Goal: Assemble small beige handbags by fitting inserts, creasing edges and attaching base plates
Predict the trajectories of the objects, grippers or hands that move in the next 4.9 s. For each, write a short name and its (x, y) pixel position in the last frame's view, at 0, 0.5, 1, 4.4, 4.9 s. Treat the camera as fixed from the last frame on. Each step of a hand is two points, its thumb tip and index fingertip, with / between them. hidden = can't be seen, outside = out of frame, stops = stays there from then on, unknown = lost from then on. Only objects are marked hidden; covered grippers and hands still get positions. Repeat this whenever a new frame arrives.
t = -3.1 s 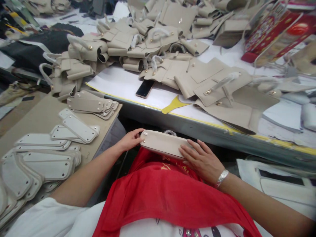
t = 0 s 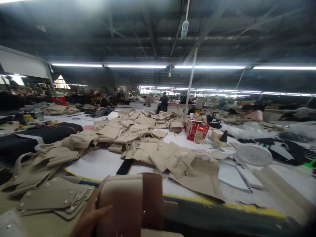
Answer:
beige handbag with studded base plate: (129, 205) outside outside hidden hidden
beige handbag shell with handle: (43, 165) (43, 165) (43, 165) (40, 155) (32, 162)
left hand: (111, 208)/(108, 184) (61, 223)/(61, 212) (131, 202)/(133, 187) (7, 158)/(5, 161) (15, 139)/(16, 144)

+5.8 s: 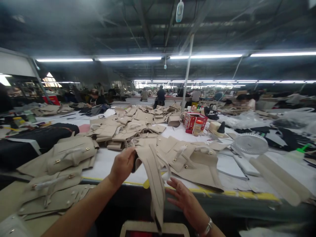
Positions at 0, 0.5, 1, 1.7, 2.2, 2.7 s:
beige handbag shell with handle: (152, 176) (174, 201) (185, 225) (168, 224) (173, 181) (172, 181)
left hand: (134, 153)/(138, 150) (157, 193)/(168, 181) (168, 173)/(164, 174) (175, 176)/(169, 149) (159, 175)/(160, 171) (153, 165)/(154, 165)
right hand: (180, 183)/(171, 178) (183, 175)/(176, 164) (185, 193)/(180, 180) (182, 172)/(177, 176) (189, 166)/(184, 166) (191, 157)/(188, 157)

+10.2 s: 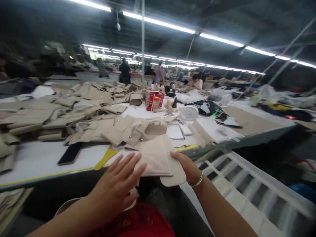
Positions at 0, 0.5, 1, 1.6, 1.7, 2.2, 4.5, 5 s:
beige handbag shell with handle: (74, 205) (74, 205) (74, 205) outside outside (71, 236) (72, 200) (86, 208)
cream handbag insert: (160, 160) (95, 173) (82, 188) (84, 204) (77, 208) (81, 216) (67, 211) (97, 202)
left hand: (136, 184)/(147, 165) (81, 191)/(95, 174) (39, 223)/(55, 202) (41, 218)/(52, 205) (26, 220)/(37, 204) (59, 216)/(55, 199) (92, 209)/(105, 203) (65, 212)/(60, 201)
right hand: (172, 150)/(163, 157) (110, 188)/(115, 150) (105, 187)/(105, 162) (102, 210)/(98, 178) (94, 217)/(89, 185) (92, 227)/(86, 204) unknown

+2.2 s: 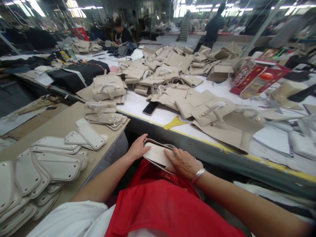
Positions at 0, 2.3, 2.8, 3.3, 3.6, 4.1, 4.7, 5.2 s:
beige handbag shell with handle: (163, 163) (158, 151) (172, 168) (162, 166) (161, 164) (164, 164) (168, 165) (167, 163)
cream handbag insert: (160, 155) (154, 146) (174, 154) (169, 156) (169, 156) (168, 155) (171, 156) (171, 156)
left hand: (149, 145)/(148, 134) (168, 156)/(176, 159) (156, 146)/(152, 137) (147, 145)/(141, 150) (146, 145)/(141, 149) (148, 143)/(143, 148) stops

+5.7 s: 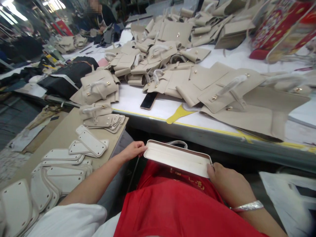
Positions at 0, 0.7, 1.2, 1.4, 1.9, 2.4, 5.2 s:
beige handbag shell with handle: (178, 161) (175, 161) (171, 160) (171, 160) (171, 159) (173, 161) (149, 140)
cream handbag insert: (178, 159) (178, 160) (169, 157) (169, 157) (169, 157) (173, 159) hidden
left hand: (148, 147)/(143, 151) (180, 167)/(177, 164) (196, 185)/(203, 172) (196, 186)/(202, 172) (198, 190)/(205, 171) (143, 145)/(139, 151) (145, 150)/(142, 151)
right hand: (209, 169)/(213, 173) (212, 166)/(215, 174) (213, 164)/(210, 175) (211, 166)/(215, 175) (203, 166)/(211, 173) (202, 164)/(212, 177) unknown

